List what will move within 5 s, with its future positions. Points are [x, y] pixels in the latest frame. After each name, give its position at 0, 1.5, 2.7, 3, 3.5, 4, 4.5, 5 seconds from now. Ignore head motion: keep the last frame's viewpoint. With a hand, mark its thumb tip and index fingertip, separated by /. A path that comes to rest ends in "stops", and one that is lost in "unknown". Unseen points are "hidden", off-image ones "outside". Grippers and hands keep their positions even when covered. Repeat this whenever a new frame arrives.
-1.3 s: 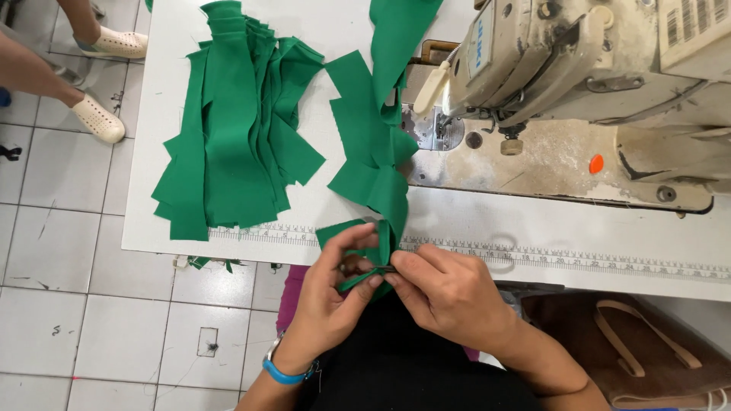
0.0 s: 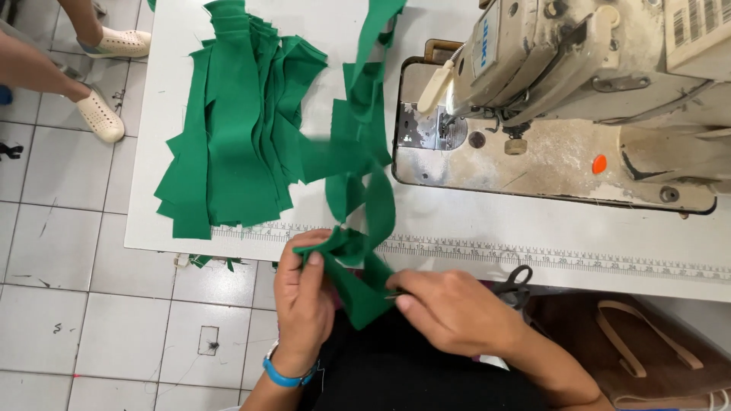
chain of sewn green fabric strips: [361, 171] [374, 163] [374, 169] [369, 176] [369, 181] [370, 178] [366, 185] [374, 182]
black metal scissors: [394, 293] [382, 271] [382, 289] [401, 247] [390, 263] [390, 259] [394, 237] [396, 243]
left hand: [316, 254]/[326, 245] [363, 273]/[377, 255] [386, 277]/[379, 251] [375, 288]/[381, 266] [391, 258]/[380, 226] [372, 259]/[376, 244] [344, 274]/[354, 267] [386, 262]/[367, 228]
right hand: [401, 297]/[393, 289] [391, 276]/[394, 272] [392, 295]/[384, 283] [400, 254]/[407, 245] [394, 270]/[398, 264] [389, 273]/[387, 259] [401, 249]/[397, 239] [398, 253]/[395, 245]

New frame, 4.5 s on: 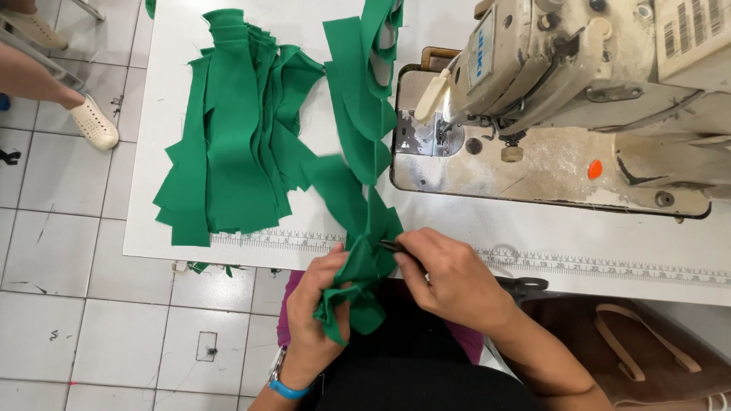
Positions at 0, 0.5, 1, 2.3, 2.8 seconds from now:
black metal scissors: [392, 245] [394, 252] [418, 244] [393, 248] [395, 264]
left hand: [342, 283]/[352, 276] [384, 270]/[365, 237] [362, 273]/[366, 266] [396, 256]/[383, 248] [383, 273]/[377, 255]
right hand: [399, 257]/[395, 247] [396, 263]/[393, 254] [422, 260]/[409, 251] [400, 255]/[397, 248] [405, 278]/[398, 265]

